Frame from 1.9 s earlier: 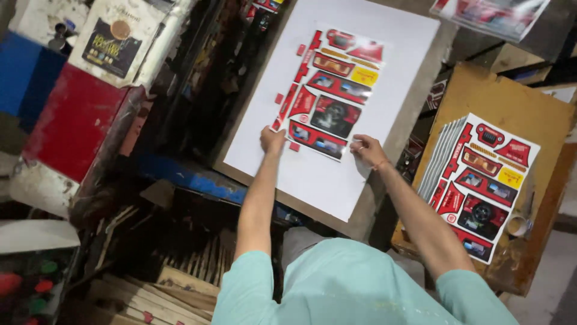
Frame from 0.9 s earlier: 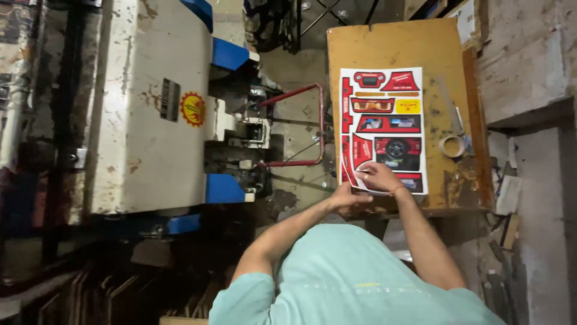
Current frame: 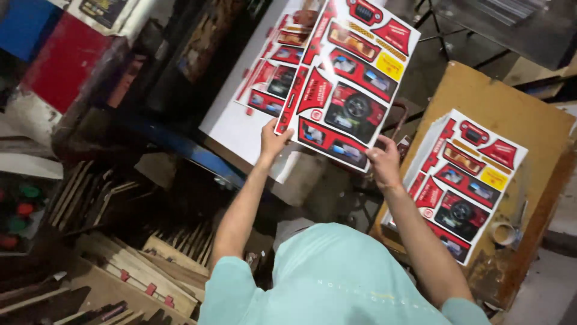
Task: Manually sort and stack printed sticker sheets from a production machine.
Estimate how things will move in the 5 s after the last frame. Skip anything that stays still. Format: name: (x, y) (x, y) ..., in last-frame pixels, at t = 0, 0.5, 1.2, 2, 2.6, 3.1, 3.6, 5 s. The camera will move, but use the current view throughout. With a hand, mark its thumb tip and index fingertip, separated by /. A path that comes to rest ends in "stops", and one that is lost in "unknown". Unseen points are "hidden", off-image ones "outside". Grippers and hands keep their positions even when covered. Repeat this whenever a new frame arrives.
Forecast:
red car sticker sheet: (347, 79) (331, 84) hidden hidden hidden hidden hidden hidden
red car sticker sheet: (469, 183) (469, 183) (466, 194) (461, 182) (338, 72) (321, 80) hidden (293, 59)
red car sticker sheet: hidden hidden hidden (473, 188) (473, 188) (473, 188) (473, 188) (360, 74)
left hand: (292, 128)/(289, 124) (283, 116)/(277, 113) (327, 162)/(325, 153) (451, 222)/(454, 208) (288, 118)/(284, 116) (270, 116)/(266, 117) (293, 141)/(290, 132) (302, 120)/(301, 115)
right hand: (368, 150)/(376, 136) (352, 140)/(354, 128) (398, 215)/(411, 219) (456, 237)/(455, 223) (350, 132)/(359, 120) (349, 130)/(349, 120) (404, 214)/(418, 218) (373, 142)/(381, 126)

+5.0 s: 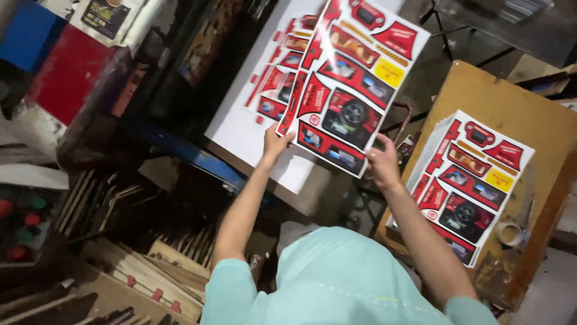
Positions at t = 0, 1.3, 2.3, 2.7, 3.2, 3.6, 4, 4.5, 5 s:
red car sticker sheet: (352, 86) hidden outside outside outside outside outside hidden hidden
red car sticker sheet: (469, 185) (495, 205) (453, 119) (317, 77) (285, 60) stops
red car sticker sheet: hidden hidden (472, 185) (472, 185) (472, 185) (472, 185) (469, 203) (471, 165) (346, 77)
left hand: (295, 132)/(294, 127) (368, 199)/(368, 189) (353, 156)/(353, 139) (283, 120)/(275, 117) (258, 126)/(250, 123) (306, 150)/(303, 141) (419, 260)/(421, 249) (454, 206)/(458, 184) (296, 123)/(293, 120)
right hand: (366, 153)/(374, 136) (413, 222)/(419, 225) (419, 183)/(424, 163) (347, 129)/(353, 120) (377, 137)/(382, 127) (411, 211)/(425, 215) (421, 221)/(423, 219) (458, 224)/(455, 211) (363, 135)/(369, 124)

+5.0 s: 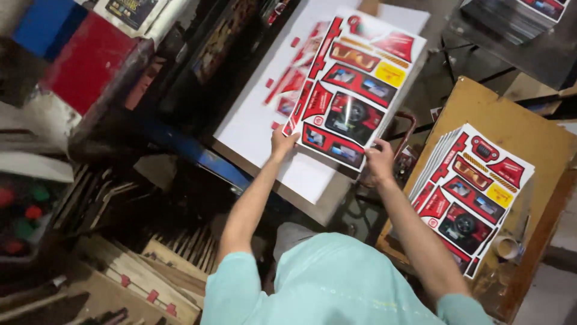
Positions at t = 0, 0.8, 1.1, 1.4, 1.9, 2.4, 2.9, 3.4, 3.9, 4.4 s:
red car sticker sheet: (353, 92) (298, 61) (298, 61) (298, 61) (298, 61) (298, 61) (298, 61) hidden hidden hidden
red car sticker sheet: (473, 197) (473, 197) (468, 204) (470, 204) (473, 186) (360, 83) (342, 86) (295, 43) hidden hidden
red car sticker sheet: hidden hidden hidden hidden (480, 198) (480, 198) (480, 198) (480, 198) (477, 213) (474, 190)
left hand: (301, 134)/(297, 131) (264, 130)/(259, 127) (348, 178)/(348, 178) (409, 253)/(410, 240) (457, 224)/(461, 210) (299, 132)/(295, 128) (296, 117)/(291, 117) (263, 144)/(263, 150) (411, 259)/(413, 247) (454, 236)/(456, 222)
right hand: (366, 150)/(373, 140) (416, 190)/(425, 193) (404, 219)/(416, 222) (414, 223)/(419, 223) (452, 243)/(450, 228) (371, 151)/(376, 140) (361, 140)/(363, 133) (412, 218)/(428, 223) (419, 236)/(425, 237) (455, 243)/(455, 235)

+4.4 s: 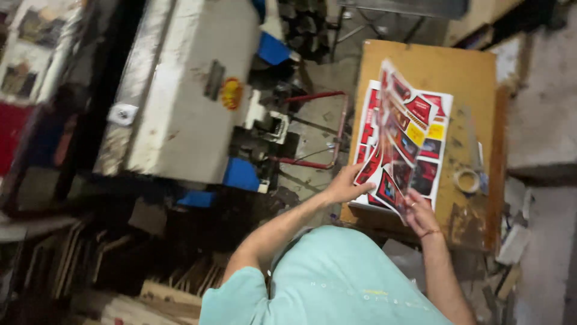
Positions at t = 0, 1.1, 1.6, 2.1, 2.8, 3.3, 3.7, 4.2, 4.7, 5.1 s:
red car sticker sheet: (397, 140) (260, 91) hidden hidden (188, 77) (188, 77) hidden hidden hidden hidden
red car sticker sheet: (422, 149) (422, 149) (422, 149) (412, 149) (322, 83) (266, 93) (244, 86) stops
red car sticker sheet: hidden hidden hidden hidden (410, 138) (410, 138) (410, 138) (424, 147) (422, 145) (363, 102)
left hand: (372, 186)/(374, 172) (223, 138)/(219, 137) (211, 150)/(207, 145) (389, 217)/(387, 212) (268, 138)/(268, 132) (233, 131)/(230, 134) (206, 141)/(201, 141) (298, 159)/(297, 153) (385, 187)/(384, 178) (328, 146)/(327, 132)
right hand: (407, 196)/(407, 189) (285, 125)/(286, 118) (360, 192)/(373, 190) (387, 190)/(386, 185) (350, 146)/(352, 131) (296, 131)/(298, 121) (308, 125)/(310, 116) (371, 189)/(379, 190) (419, 201)/(432, 193) (382, 171)/(377, 157)

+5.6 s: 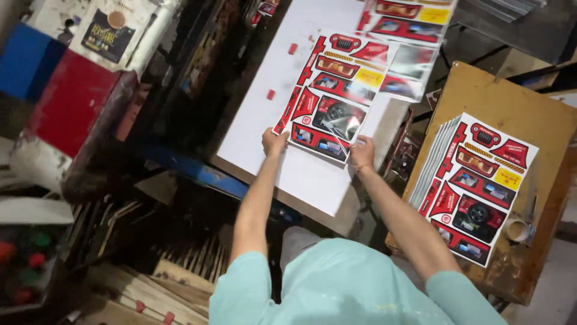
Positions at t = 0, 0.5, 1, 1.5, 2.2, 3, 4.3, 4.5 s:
red car sticker sheet: (332, 97) (304, 80) (304, 80) (304, 80) (304, 80) hidden hidden hidden
red car sticker sheet: (481, 188) (481, 188) (480, 200) (463, 194) (377, 106) (324, 84) stops
red car sticker sheet: hidden hidden hidden hidden (491, 195) (491, 195) (486, 181) (430, 119)
left hand: (288, 134)/(282, 133) (262, 130)/(252, 127) (353, 179)/(352, 171) (437, 242)/(436, 232) (332, 155)/(329, 146) (271, 133)/(263, 130) (463, 214)/(462, 200) (372, 162)/(370, 149)
right hand: (351, 144)/(356, 135) (377, 152)/(378, 140) (414, 230)/(428, 232) (450, 243)/(454, 235) (408, 179)/(408, 161) (389, 158)/(388, 149) (462, 232)/(457, 215) (431, 190)/(429, 171)

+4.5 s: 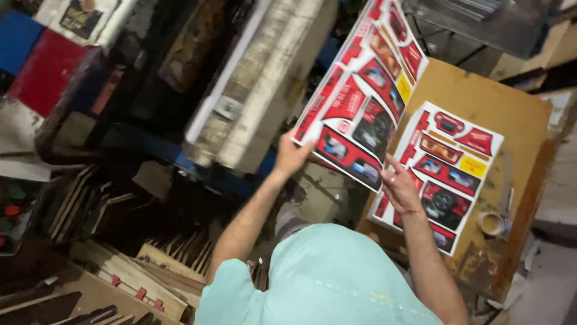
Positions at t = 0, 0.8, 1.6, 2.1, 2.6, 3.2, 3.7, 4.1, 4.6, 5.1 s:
red car sticker sheet: (365, 97) (288, 80) hidden hidden (234, 52) (234, 52) hidden hidden hidden hidden
red car sticker sheet: (444, 176) (444, 176) (439, 187) (439, 184) (329, 104) (299, 79) (249, 49) stops
red car sticker sheet: hidden hidden hidden hidden (450, 175) (450, 175) (450, 175) (450, 183) (434, 173) (346, 99)
left hand: (316, 140)/(315, 128) (254, 118)/(249, 120) (370, 209)/(374, 200) (411, 214)/(406, 198) (291, 141)/(292, 134) (263, 112)/(258, 113) (223, 123)/(222, 129) (358, 186)/(359, 189) (414, 206)/(413, 199) (304, 132)/(304, 123)
right hand: (383, 173)/(385, 157) (321, 131)/(322, 124) (392, 211)/(397, 213) (440, 241)/(450, 237) (363, 161)/(368, 145) (326, 126)/(333, 115) (381, 149)/(385, 147) (389, 206)/(400, 209) (441, 226)/(453, 223) (388, 154)/(389, 138)

